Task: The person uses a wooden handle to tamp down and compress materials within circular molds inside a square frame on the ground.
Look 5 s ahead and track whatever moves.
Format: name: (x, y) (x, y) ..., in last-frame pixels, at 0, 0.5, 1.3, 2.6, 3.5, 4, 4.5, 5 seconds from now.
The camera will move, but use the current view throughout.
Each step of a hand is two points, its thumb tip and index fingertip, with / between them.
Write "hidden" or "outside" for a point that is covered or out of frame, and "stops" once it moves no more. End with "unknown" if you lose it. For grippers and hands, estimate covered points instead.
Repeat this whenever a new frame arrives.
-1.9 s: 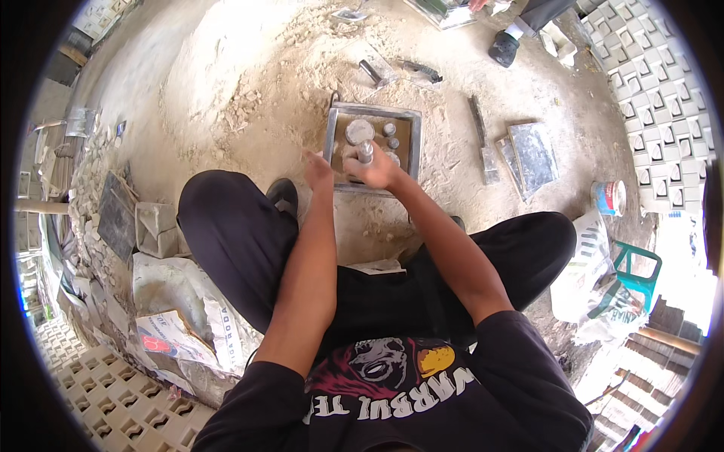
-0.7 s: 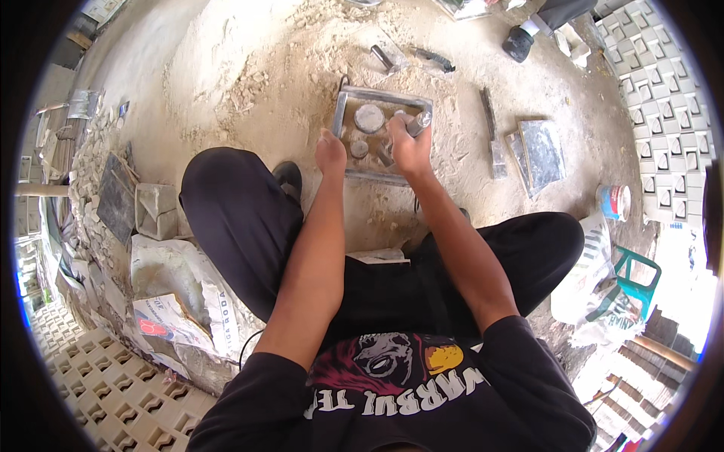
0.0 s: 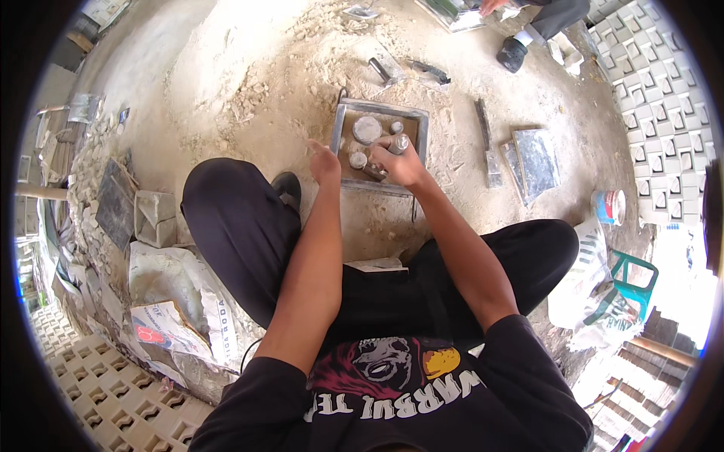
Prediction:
wooden-handled metal tamping tool: (391, 153) (354, 152) (391, 136) (371, 94) (371, 75) (361, 90) (362, 110) (356, 115)
left hand: (313, 137)/(326, 147) (291, 143)/(320, 147) (304, 142)/(325, 150) (315, 153)/(334, 165) (315, 154)/(324, 171) stops
right hand: (369, 151)/(373, 156) (332, 160)/(338, 168) (371, 139)/(374, 147) (372, 73)/(369, 96) (371, 49)/(373, 79) (355, 67)/(358, 95) (357, 92)/(362, 117) (351, 104)/(366, 119)

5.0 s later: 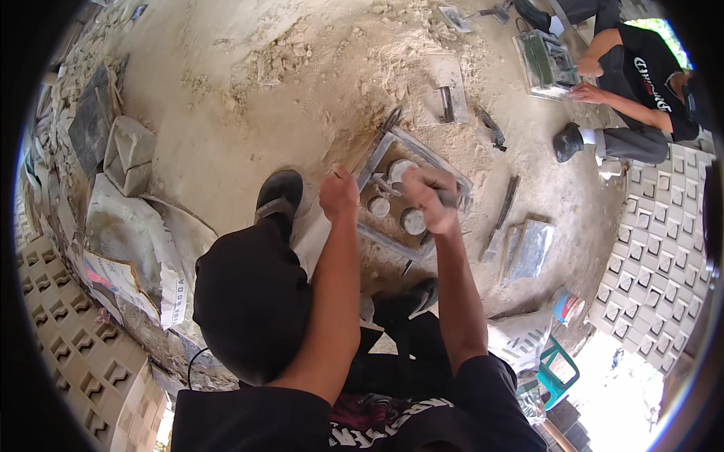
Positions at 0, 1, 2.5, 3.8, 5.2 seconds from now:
wooden-handled metal tamping tool: (421, 193) (425, 221) (453, 163) (419, 235) (421, 222)
right hand: (423, 180)/(428, 200) (438, 207)/(428, 229) (464, 132)/(444, 166) (426, 207)/(411, 234) (440, 201)/(418, 222)

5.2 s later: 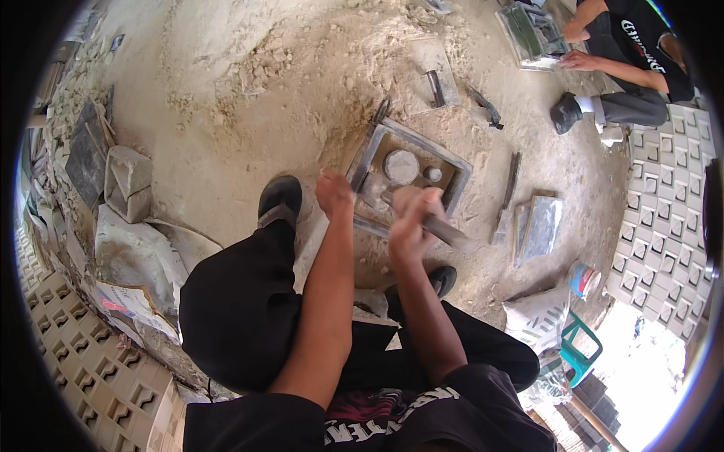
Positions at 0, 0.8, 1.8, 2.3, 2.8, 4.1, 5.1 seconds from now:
wooden-handled metal tamping tool: (416, 214) (430, 165) (418, 202) (412, 226) (415, 243) (408, 246) (430, 255)
right hand: (433, 189)/(413, 214) (450, 130)/(433, 160) (433, 169)/(414, 200) (412, 194)/(399, 222) (403, 221)/(408, 244) (384, 230)/(398, 241) (408, 245)/(423, 257)

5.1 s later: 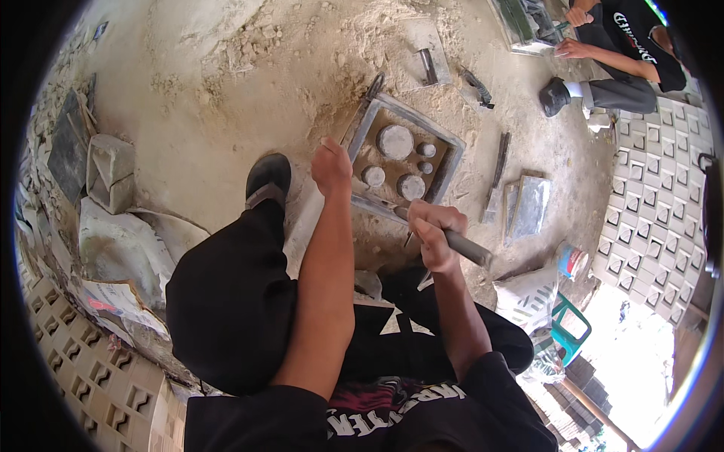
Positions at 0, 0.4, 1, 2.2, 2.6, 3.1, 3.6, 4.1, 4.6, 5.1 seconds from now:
wooden-handled metal tamping tool: (431, 229) (430, 231) (434, 187) (419, 154) (416, 161) (419, 157) (418, 163) (420, 166) (417, 178) (415, 151)
right hand: (409, 219)/(424, 231) (426, 220)/(433, 234) (431, 174)/(426, 186) (410, 133)/(412, 153) (402, 149)/(410, 169) (401, 152)/(420, 168) (404, 170)/(430, 175) (420, 185)/(436, 179) (404, 197)/(428, 186) (401, 123)/(400, 155)

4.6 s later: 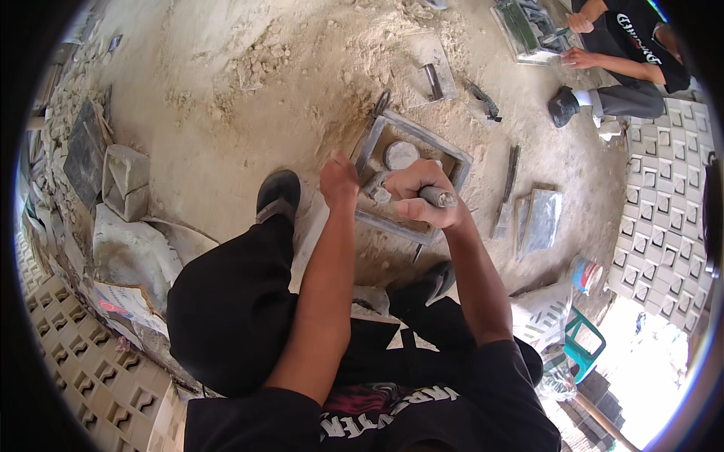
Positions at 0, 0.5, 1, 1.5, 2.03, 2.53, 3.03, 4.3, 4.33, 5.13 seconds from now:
wooden-handled metal tamping tool: (416, 193) (415, 167) (409, 176) (408, 182) (411, 204) (405, 220) (402, 234) (421, 225) (427, 223) (439, 241)
left hand: (336, 151)/(341, 169) (333, 152)/(346, 164) (340, 151)/(348, 169) (338, 148)/(346, 165) (337, 148)/(343, 165) (337, 143)/(343, 159) (336, 146)/(344, 164) (346, 159)/(343, 160) (352, 162)/(342, 159) (335, 153)/(332, 159)
right hand: (403, 213)/(428, 202) (401, 139)/(400, 171) (404, 152)/(414, 181) (404, 168)/(413, 195) (410, 186)/(410, 211) (391, 218)/(405, 224) (388, 233)/(409, 238) (391, 225)/(399, 228) (395, 222)/(400, 225) (420, 231)/(432, 243)

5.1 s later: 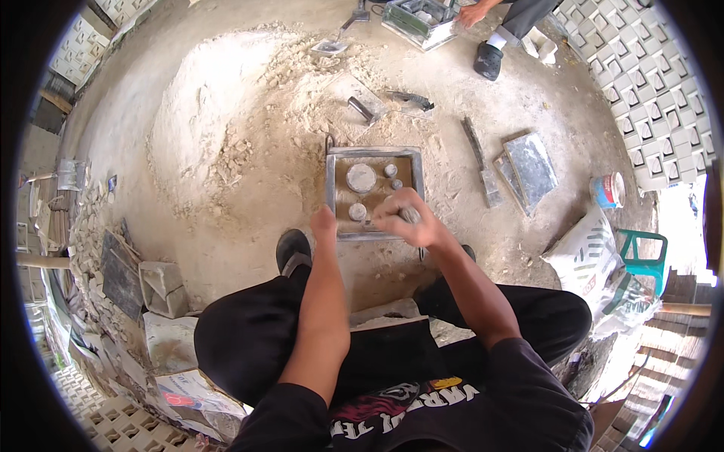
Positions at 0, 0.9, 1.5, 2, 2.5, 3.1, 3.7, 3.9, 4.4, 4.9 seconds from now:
wooden-handled metal tamping tool: (399, 217) (405, 222) (395, 214) (399, 220) (413, 223) (431, 223) (436, 227) (437, 220) stops
right hand: (377, 215)/(396, 221) (383, 228)/(391, 232) (372, 220)/(395, 225) (383, 223)/(398, 231) (396, 221)/(412, 230) (416, 218)/(430, 232) (419, 230)/(431, 229) (421, 215)/(434, 227) (434, 215)/(438, 220) (439, 216)/(447, 229)

